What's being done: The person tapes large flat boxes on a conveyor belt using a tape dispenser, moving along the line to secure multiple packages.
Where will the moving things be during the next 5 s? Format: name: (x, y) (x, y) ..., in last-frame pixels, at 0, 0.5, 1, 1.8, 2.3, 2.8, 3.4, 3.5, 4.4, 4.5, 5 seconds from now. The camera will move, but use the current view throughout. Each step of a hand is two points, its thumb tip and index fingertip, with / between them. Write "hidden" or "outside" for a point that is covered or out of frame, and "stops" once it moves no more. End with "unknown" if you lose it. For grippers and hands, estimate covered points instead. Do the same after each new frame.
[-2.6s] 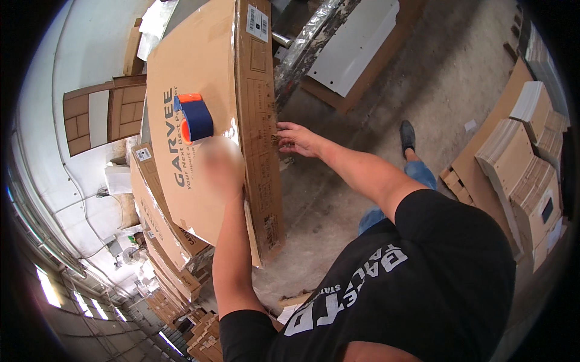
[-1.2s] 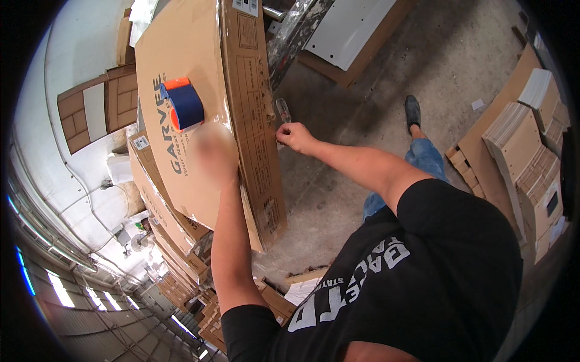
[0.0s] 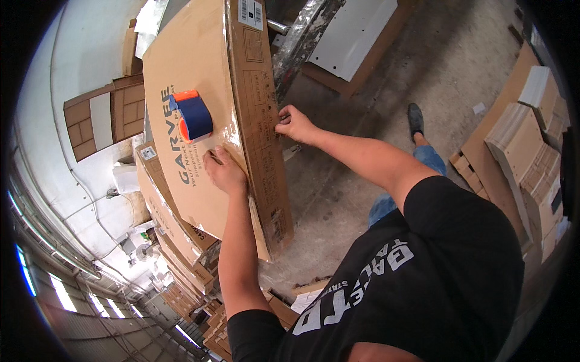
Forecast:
scrap of clear packing tape: (277, 129) (279, 130) (281, 116) (285, 106) (280, 87) (286, 78) (288, 82) (288, 80) (396, 113) (390, 119) (347, 166)
left hand: (218, 148)/(209, 152) (220, 146)/(210, 151) (223, 147)/(211, 152) (226, 143)/(212, 149) (226, 143)/(212, 150) (238, 142)/(220, 137) (287, 148)/(287, 125) (287, 146)/(286, 121) (335, 147)/(316, 124) (356, 154)/(341, 140) (326, 190)/(328, 185)
right hand: (274, 128)/(280, 116) (286, 135)/(283, 128) (290, 118)/(291, 115) (299, 114)/(294, 105) (292, 89)/(289, 81) (301, 80)/(295, 72) (295, 100)/(304, 79) (293, 102)/(301, 81) (419, 113)/(421, 108) (406, 125)/(404, 114) (347, 152)/(344, 151)

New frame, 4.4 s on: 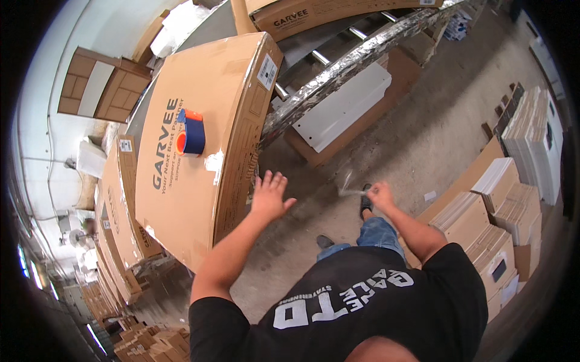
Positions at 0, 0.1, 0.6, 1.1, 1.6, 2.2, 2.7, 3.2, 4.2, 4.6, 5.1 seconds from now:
scrap of clear packing tape: (350, 187) (344, 191) (298, 217) (261, 226) (226, 234) hidden hidden hidden hidden (183, 331) (185, 304)
left hand: (292, 201)/(282, 178) (307, 210)/(298, 197) (274, 235)/(276, 232) (261, 230)/(265, 226) (214, 222)/(212, 221) (159, 292)/(153, 255) (153, 305)/(143, 278) (164, 322)/(147, 294) (177, 356)/(160, 343) (178, 348)/(164, 331) (195, 321)/(174, 280)
right hand: (370, 191)/(372, 187) (356, 198)/(356, 189) (301, 206)/(298, 205) (265, 224)/(262, 220) (253, 258)/(224, 246) (174, 281)/(162, 274) (188, 300)/(177, 305) (179, 313)/(161, 314) (197, 334)/(178, 331) (185, 327)/(183, 326) (158, 298)/(164, 294)

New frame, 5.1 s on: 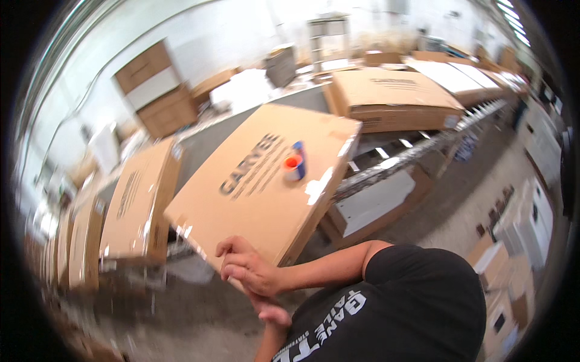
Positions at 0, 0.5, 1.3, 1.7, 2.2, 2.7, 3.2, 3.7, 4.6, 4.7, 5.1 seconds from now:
blue and orange tape dispenser: (295, 164) (295, 164) (295, 164) (295, 164) (297, 171) (371, 237) (352, 228) (354, 215) (306, 256) (307, 286) (351, 266)
scrap of clear packing tape: (260, 293) (309, 236) hidden hidden hidden hidden hidden hidden hidden hidden hidden
left hand: (261, 319)/(237, 272) (300, 231)/(310, 203) (364, 241)/(361, 234) (318, 254)/(312, 248) (297, 240)/(282, 212) (306, 231)/(312, 225) (317, 214)/(322, 201) (310, 190)/(305, 166) (301, 203)/(294, 184) (301, 203)/(295, 183) (307, 238)/(317, 229)
right hand: (228, 273)/(226, 278) (309, 263)/(303, 243) (386, 263)/(384, 253) (349, 202)/(348, 196) (298, 166)/(300, 170) (374, 240)/(373, 232) (354, 231)/(353, 220) (356, 217)/(353, 207) (305, 262)/(296, 262) (299, 289)/(294, 290) (344, 265)/(339, 259)

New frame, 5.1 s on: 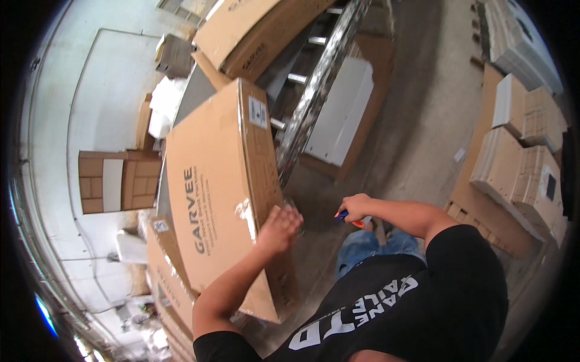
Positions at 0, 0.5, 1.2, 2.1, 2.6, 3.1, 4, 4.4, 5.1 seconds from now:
blue and orange tape dispenser: (354, 218) (432, 187) (408, 100) (249, 102) (172, 131) (199, 83) outside outside outside
large flat sealed GARVEE box: (222, 199) (222, 199) (214, 188) (219, 188) (202, 211) (190, 207) stops
large flat GARVEE box with an open end flap: (254, 25) (254, 25) (254, 25) (254, 25) (254, 25) (254, 25) outside (274, 5) (286, 24)
left hand: (288, 230)/(291, 214) (306, 220)/(304, 214) (264, 102)/(245, 96) (264, 236)/(261, 243) (208, 202)/(212, 207) (207, 133)/(209, 135) (233, 11)/(222, 17) (227, 8)/(223, 20) (222, 36)/(219, 50)
right hand: (347, 221)/(340, 214) (430, 183)/(432, 175) (418, 103)/(411, 88) (273, 100)/(254, 96) (181, 125)/(175, 117) (211, 76)/(208, 75) outside outside outside

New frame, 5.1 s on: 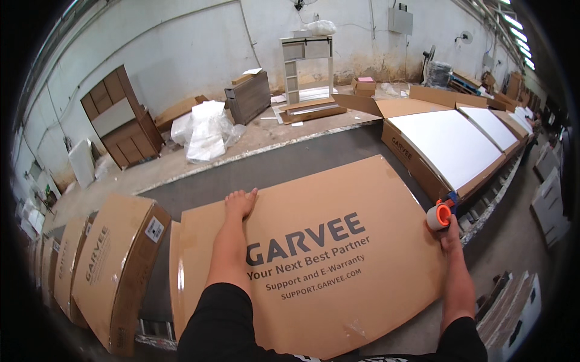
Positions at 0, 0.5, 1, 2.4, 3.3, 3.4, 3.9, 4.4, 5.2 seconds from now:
blue and orange tape dispenser: (440, 214) (457, 209) (447, 217) (435, 309) (362, 361) outside outside outside outside
large flat GARVEE box with an open end flap: (313, 258) (317, 268) (319, 265) (308, 272) stops
left hand: (259, 191)/(245, 194) (321, 248)/(312, 227) (367, 335)/(379, 300) (398, 318)/(398, 293) (315, 352)/(307, 326) (315, 352)/(307, 326) (299, 359)/(298, 332) (224, 359)/(210, 335) (234, 358)/(222, 335)
right hand: (450, 216)/(443, 211) (458, 211)/(461, 205) (455, 223)/(453, 212) (436, 320)/(437, 311) outside/(362, 353) outside/(364, 356) outside outside outside

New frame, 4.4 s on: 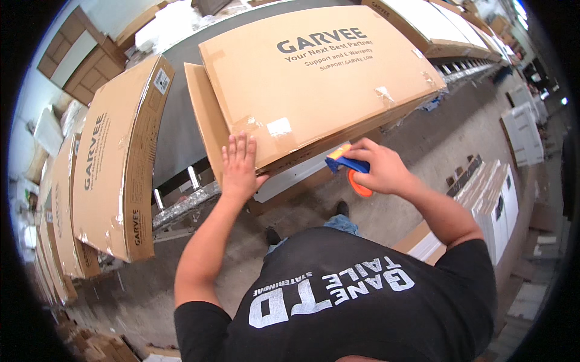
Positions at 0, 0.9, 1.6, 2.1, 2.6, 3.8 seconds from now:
blue and orange tape dispenser: (351, 167) (317, 160) (343, 221) (372, 211) (346, 167) (354, 139)
left hand: (263, 176)/(250, 137) (273, 172)/(261, 136) (263, 201)/(271, 200) (331, 202)/(353, 223) (257, 191)/(254, 205) (243, 177)/(242, 192)
right hand: (355, 173)/(348, 155) (314, 185)/(315, 177) (348, 239)/(349, 219) (388, 228)/(383, 215) (372, 181)/(351, 175) (374, 151)/(354, 146)

